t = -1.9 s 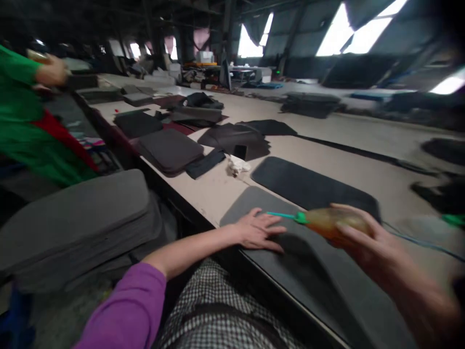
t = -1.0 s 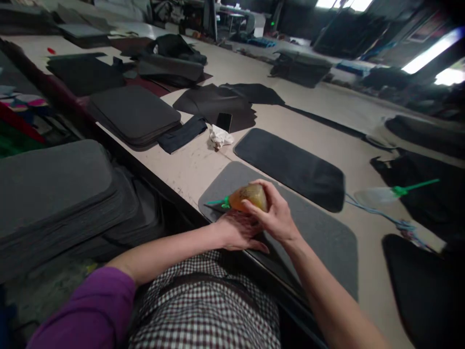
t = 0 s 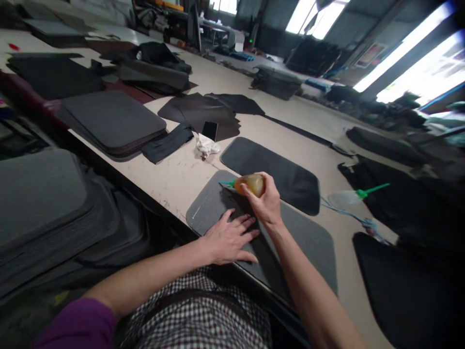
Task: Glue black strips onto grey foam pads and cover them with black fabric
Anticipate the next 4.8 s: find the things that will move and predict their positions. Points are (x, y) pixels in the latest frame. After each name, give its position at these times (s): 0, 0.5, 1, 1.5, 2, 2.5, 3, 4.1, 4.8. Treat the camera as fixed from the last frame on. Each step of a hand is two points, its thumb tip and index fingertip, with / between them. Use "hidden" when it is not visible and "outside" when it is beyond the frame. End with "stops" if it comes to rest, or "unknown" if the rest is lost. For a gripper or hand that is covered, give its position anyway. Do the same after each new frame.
amber glue bottle with green nozzle: (249, 185) (263, 178) (271, 182) (320, 208) (330, 214) (384, 248) (426, 277) (280, 256) outside
left hand: (260, 262)/(261, 231) (259, 251)/(258, 227) (247, 226)/(246, 203) (245, 225)/(245, 203) (244, 224)/(245, 203) (242, 224)/(244, 203) (241, 210)/(243, 194) (203, 215)/(203, 212) (201, 211)/(197, 206)
right hand: (243, 185)/(254, 176) (256, 176)/(269, 170) (262, 181)/(273, 174) (316, 207)/(323, 201) (322, 212)/(331, 207) (375, 242)/(390, 238) (439, 271)/(433, 267) (267, 259)/(274, 238) outside/(403, 326)

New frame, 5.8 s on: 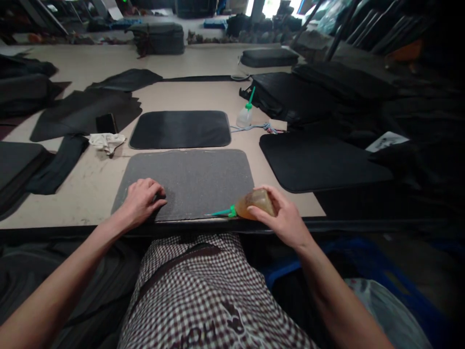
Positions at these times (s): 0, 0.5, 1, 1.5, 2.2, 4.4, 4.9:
amber glue bottle with green nozzle: (255, 205) (291, 161) (294, 170) (313, 196) (334, 185) (252, 129) (252, 129)
black fabric strip: hidden hidden hidden hidden hidden outside (109, 243)
left hand: (166, 200)/(162, 196) (176, 190)/(176, 179) (182, 191)/(181, 180) (182, 191)/(180, 179) (180, 189)/(180, 180) outside unknown
right hand: (249, 208)/(254, 192) (287, 158)/(296, 153) (290, 165)/(297, 162) (314, 189)/(306, 185) (344, 186)/(333, 175) (197, 187)/(196, 187) (116, 248)/(122, 248)

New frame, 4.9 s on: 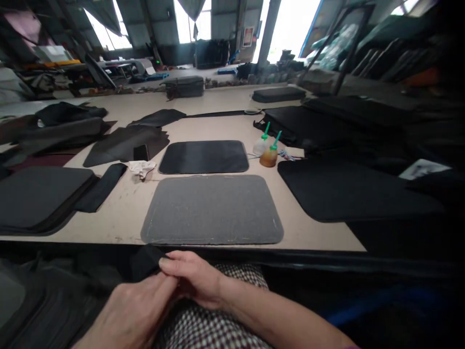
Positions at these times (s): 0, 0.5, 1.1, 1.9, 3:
black fabric strip: (149, 262) (224, 280) (220, 264) (245, 209) (242, 209)
right hand: (159, 267)/(156, 269) (212, 237)/(211, 237) (214, 253)/(203, 252) (256, 227)/(257, 218) (250, 232)/(253, 228)

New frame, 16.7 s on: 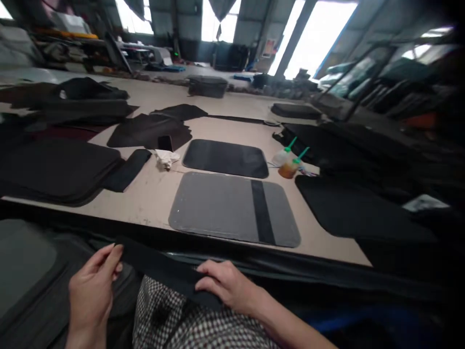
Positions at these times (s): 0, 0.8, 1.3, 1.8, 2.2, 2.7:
black fabric strip: (166, 271) (214, 220) (213, 202) (209, 202) (211, 201) (207, 202)
left hand: (123, 245)/(116, 245) (207, 178)/(206, 181) (213, 173)/(211, 175) (212, 174)/(211, 175) (211, 175)/(214, 177) (213, 185)/(211, 180)
right hand: (195, 283)/(192, 281) (225, 233)/(226, 250) (219, 211)/(220, 223) (213, 215)/(215, 224) (215, 216)/(220, 216) (206, 220)/(211, 219)

